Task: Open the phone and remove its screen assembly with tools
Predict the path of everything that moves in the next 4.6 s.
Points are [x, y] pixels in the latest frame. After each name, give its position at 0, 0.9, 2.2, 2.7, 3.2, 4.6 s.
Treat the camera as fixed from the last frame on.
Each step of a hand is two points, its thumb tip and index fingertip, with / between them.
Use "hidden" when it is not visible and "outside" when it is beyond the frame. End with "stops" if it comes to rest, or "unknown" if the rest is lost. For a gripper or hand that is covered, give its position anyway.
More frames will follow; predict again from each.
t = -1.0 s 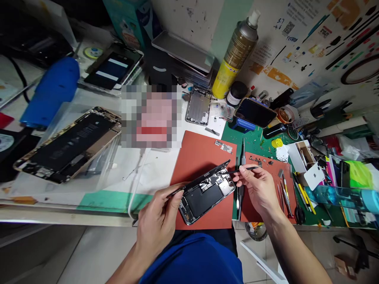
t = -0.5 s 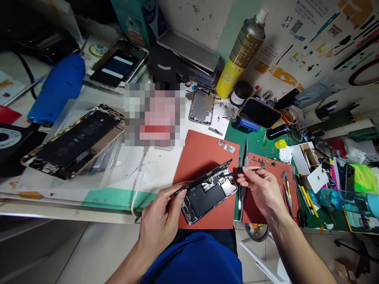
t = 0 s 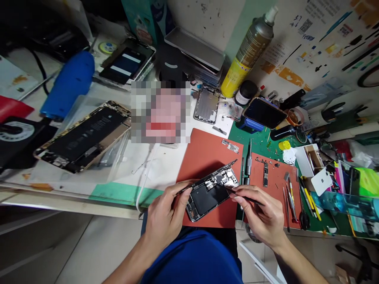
opened white phone body with exposed battery: [211, 195] [210, 195] [234, 220] stops
black phone screen assembly: [207, 177] [208, 177] [218, 198] [239, 214] [244, 227] [226, 217]
thin black spudger: [242, 195] [220, 197] [300, 199] hidden hidden hidden
left hand: [187, 191]/[191, 184] [187, 191]/[193, 185] [214, 219]/[196, 207] [235, 237]/[216, 222] [246, 265]/[215, 247] [214, 268]/[181, 216]
right hand: [238, 199]/[236, 197] [233, 220]/[220, 214] [309, 215]/[299, 213] [276, 232]/[260, 218] [271, 222]/[257, 238] [257, 219]/[246, 229]

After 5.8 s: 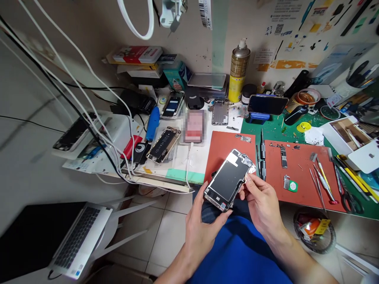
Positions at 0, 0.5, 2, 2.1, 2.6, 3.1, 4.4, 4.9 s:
black phone screen assembly: [230, 180] [230, 179] [207, 182] [207, 183] [208, 182] [210, 180] [201, 163] [210, 153]
left hand: [226, 209]/[205, 183] [226, 208]/[205, 182] [191, 189]/[216, 179] [191, 189]/[216, 180] [194, 188]/[217, 179] [195, 186]/[218, 179] [207, 177]/[187, 157] [212, 164]/[205, 147]
right hand: [245, 175]/[240, 184] [246, 175]/[241, 182] [239, 198]/[230, 198] [237, 199]/[229, 198] [238, 198]/[230, 195] [239, 196]/[231, 193] [230, 208]/[224, 208] [233, 207]/[229, 207]

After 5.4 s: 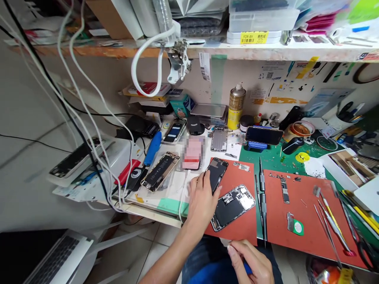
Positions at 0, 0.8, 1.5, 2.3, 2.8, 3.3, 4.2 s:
opened white phone body with exposed battery: [233, 207] [235, 209] [235, 248] [232, 251] [236, 239] [227, 253] [236, 243]
left hand: [218, 185]/[209, 171] [227, 225]/[220, 199] [222, 219]/[239, 219] [224, 224]/[235, 216] [224, 231]/[223, 211] [208, 221]/[240, 223] [220, 224]/[231, 219]

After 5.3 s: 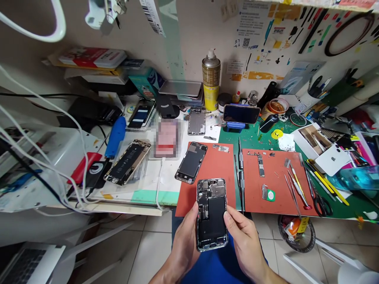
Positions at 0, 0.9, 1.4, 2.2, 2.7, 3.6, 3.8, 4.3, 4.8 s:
opened white phone body with exposed battery: [211, 214] [217, 206] [217, 202] [215, 200] [211, 203] [209, 205] [210, 206] [209, 207] [209, 204]
left hand: [199, 202]/[214, 197] [200, 209]/[196, 201] [200, 211]/[200, 208] [198, 208]/[208, 199] [197, 200]/[208, 194] [196, 202]/[205, 195] [196, 203]/[204, 196] [195, 209]/[201, 199] [203, 209]/[198, 191]
right hand: [224, 214]/[216, 200] [231, 206]/[222, 196] [231, 203]/[221, 196] [228, 200]/[219, 195] [224, 202]/[215, 194] [222, 206]/[214, 194] [222, 207]/[214, 194] [221, 207]/[211, 195] [220, 209]/[214, 196]

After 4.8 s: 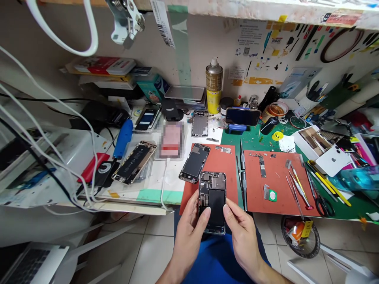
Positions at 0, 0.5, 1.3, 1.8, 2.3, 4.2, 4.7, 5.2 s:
opened white phone body with exposed battery: [212, 202] [211, 202] [211, 201] [217, 197] [220, 197] [139, 151] [128, 159] [128, 159]
left hand: [207, 206]/[201, 189] [213, 210]/[200, 190] [218, 216]/[199, 187] [220, 231]/[199, 191] [195, 216]/[201, 208] [145, 155]/[135, 146] [180, 141]/[160, 128] [180, 147]/[157, 130]

